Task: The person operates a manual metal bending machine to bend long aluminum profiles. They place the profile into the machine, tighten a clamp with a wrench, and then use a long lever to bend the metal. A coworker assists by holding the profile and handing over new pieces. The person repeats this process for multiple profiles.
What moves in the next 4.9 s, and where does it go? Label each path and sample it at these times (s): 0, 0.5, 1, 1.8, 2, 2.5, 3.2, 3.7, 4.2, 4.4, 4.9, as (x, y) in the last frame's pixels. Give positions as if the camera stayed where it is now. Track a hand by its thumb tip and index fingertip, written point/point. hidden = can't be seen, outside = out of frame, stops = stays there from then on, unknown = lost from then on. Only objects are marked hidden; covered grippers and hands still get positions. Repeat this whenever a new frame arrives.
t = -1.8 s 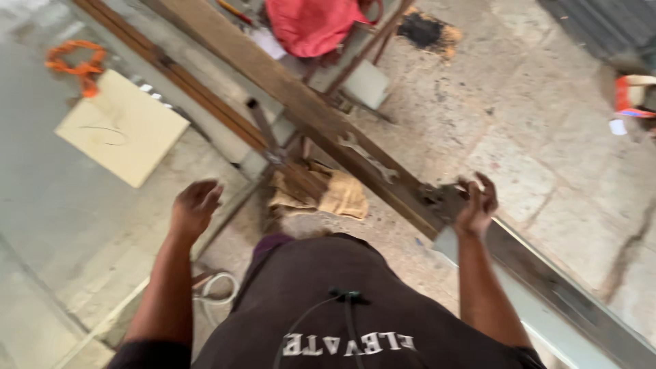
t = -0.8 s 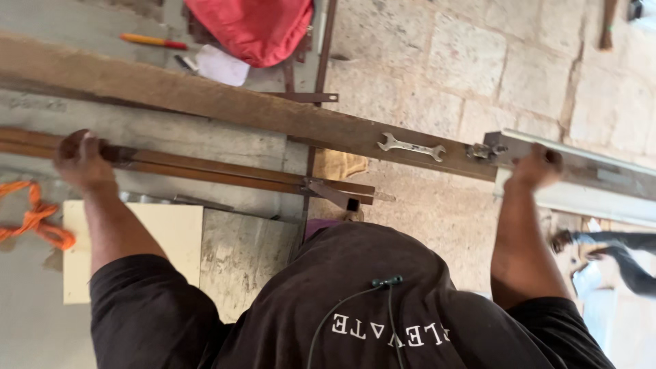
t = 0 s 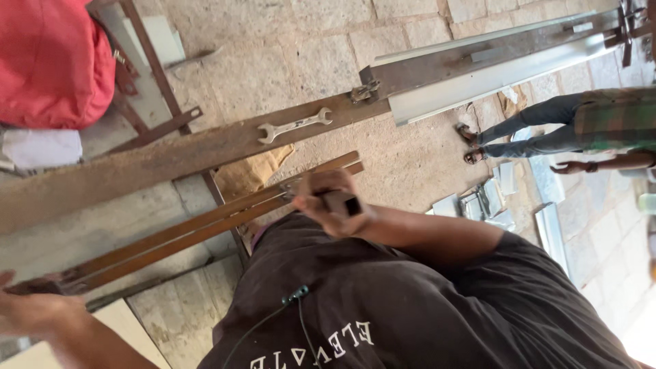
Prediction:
long rusty bending bar with lever handles: (67, 282) (163, 251) (167, 255) (154, 261) (153, 260) (198, 243) (338, 172) (422, 143) (477, 125) (651, 130) outside
left hand: (1, 289)/(16, 285) (46, 254)/(65, 250) (36, 247)/(40, 252) (52, 232)/(61, 236) (54, 227)/(71, 232) (139, 201)/(144, 206) (302, 152)/(299, 143) (260, 221)/(189, 226) (413, 208)/(390, 156) (448, 201)/(464, 150) (420, 177)/(421, 149)
right hand: (302, 201)/(320, 213) (393, 155)/(398, 169) (403, 130)/(408, 142) (413, 128)/(416, 139) (424, 133)/(426, 145) (455, 101)/(456, 117) (546, 81)/(538, 94) unknown

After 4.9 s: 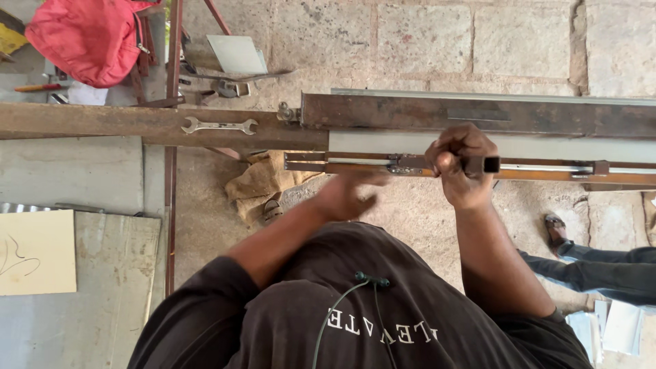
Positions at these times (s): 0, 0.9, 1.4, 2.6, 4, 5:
long rusty bending bar with lever handles: (600, 169) (543, 124) (547, 142) (571, 178) (558, 174) (556, 166)
metal clamp nut: (287, 114) (287, 114) (287, 114) (299, 130) (296, 127) (292, 139)
left hand: (376, 199)/(387, 170) (289, 114)/(289, 91) (292, 83)/(289, 75) (291, 125)/(297, 108) (287, 123)/(294, 107) (293, 108)/(292, 94)
right hand: (447, 160)/(442, 151) (475, 139)/(465, 144) (493, 152)/(496, 163) (475, 164)/(470, 173) (463, 145)/(464, 159) (463, 143)/(471, 156)

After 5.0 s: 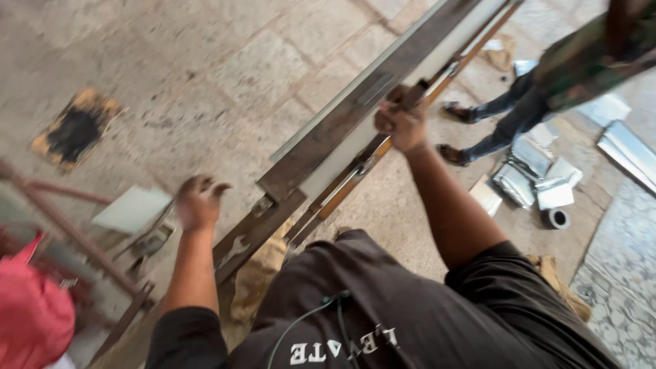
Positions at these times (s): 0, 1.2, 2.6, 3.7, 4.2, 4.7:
long rusty bending bar with lever handles: (451, 68) (449, 53) (470, 53) (464, 63) (462, 54) (469, 57)
silver open-ended wrench: (223, 261) (223, 261) (223, 261) (223, 261) (223, 261) (221, 302)
long silver sheet metal profile: (428, 67) (428, 67) (416, 44) (405, 69) stops
left hand: (237, 192)/(225, 183) (274, 226)/(250, 204) (307, 229)/(257, 217) (292, 258)/(245, 236) (296, 243)/(255, 218) (237, 263)/(204, 255)
right hand: (384, 105)/(395, 107) (368, 169)/(373, 133) (360, 168)/(334, 130) (352, 164)/(334, 127) (349, 158)/(345, 123) (353, 154)/(352, 133)

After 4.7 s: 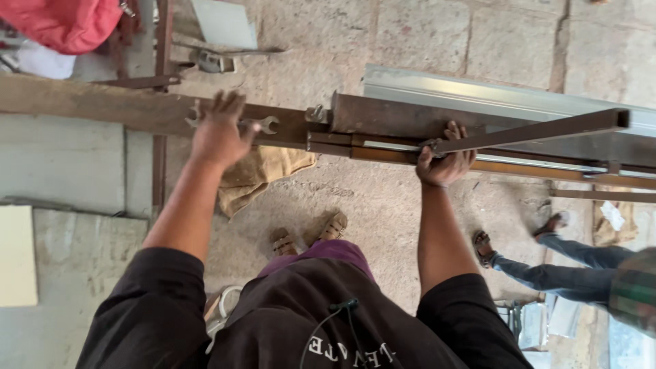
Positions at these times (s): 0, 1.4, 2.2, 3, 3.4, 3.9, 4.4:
silver open-ended wrench: (233, 123) (277, 131) (282, 71) (322, 74) (282, 128) (319, 83) (272, 121)
left hand: (260, 124)/(245, 90) (274, 125)/(269, 126) (285, 52)/(287, 56) (328, 71)/(324, 72) (275, 124)/(279, 128) (326, 79)/(318, 84) (264, 111)/(265, 118)

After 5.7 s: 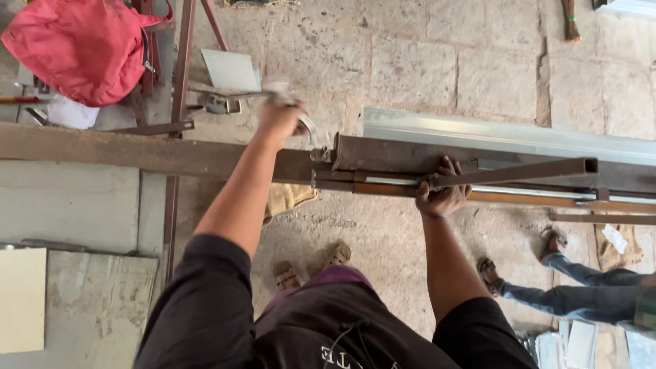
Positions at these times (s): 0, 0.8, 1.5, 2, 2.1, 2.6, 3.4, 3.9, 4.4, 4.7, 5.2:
long rusty bending bar with lever handles: (602, 197) (602, 198) (607, 197) (615, 193) (613, 195) (607, 196) (626, 181) (654, 198) (618, 211) (573, 185) (593, 192)
silver open-ended wrench: (294, 111) (293, 173) (286, 153) (302, 121) (300, 118) (249, 138) (448, 237) stops
long silver sheet metal profile: (574, 141) (574, 141) (574, 141) (574, 141) (574, 141) (574, 141) (574, 141) (574, 141) (498, 118) (460, 104) (480, 168)
left hand: (305, 101)/(301, 104) (286, 168)/(289, 169) (248, 126)/(269, 136) (279, 92)/(285, 101) (284, 89)/(289, 100) (282, 128)/(269, 119) (396, 172)/(401, 127) (489, 227)/(501, 209) (459, 266)/(454, 258) (454, 294)/(454, 283) (411, 281)/(408, 274)
right hand: (425, 175)/(437, 167) (425, 177)/(438, 168) (418, 176)/(433, 166) (425, 174)/(437, 169) (423, 172)/(433, 169) (416, 174)/(428, 167) (628, 149)/(579, 91) (477, 170)/(505, 131) (470, 283)/(499, 244) (454, 304)/(489, 269) (397, 281)/(428, 262)

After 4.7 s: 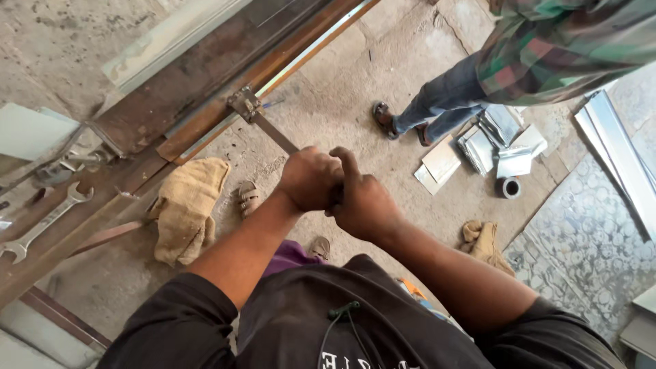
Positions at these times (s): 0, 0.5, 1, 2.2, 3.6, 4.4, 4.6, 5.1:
long rusty bending bar with lever handles: (346, 10) outside outside outside outside outside outside outside
long silver sheet metal profile: (210, 10) (331, 48) (345, 11) outside outside outside outside outside
left hand: (342, 194)/(332, 186) (344, 197)/(338, 193) (343, 170)/(340, 171) (356, 130)/(344, 130) (353, 145)/(348, 143) (370, 139)/(359, 133) (389, 135)/(386, 130) (379, 150)/(377, 149)
right hand: (331, 209)/(339, 154) (325, 209)/(342, 172) (325, 200)/(343, 159) (355, 160)/(363, 161) (347, 173)/(351, 166) (365, 168)/(368, 161) (379, 155)/(384, 151) (378, 175)/(377, 170)

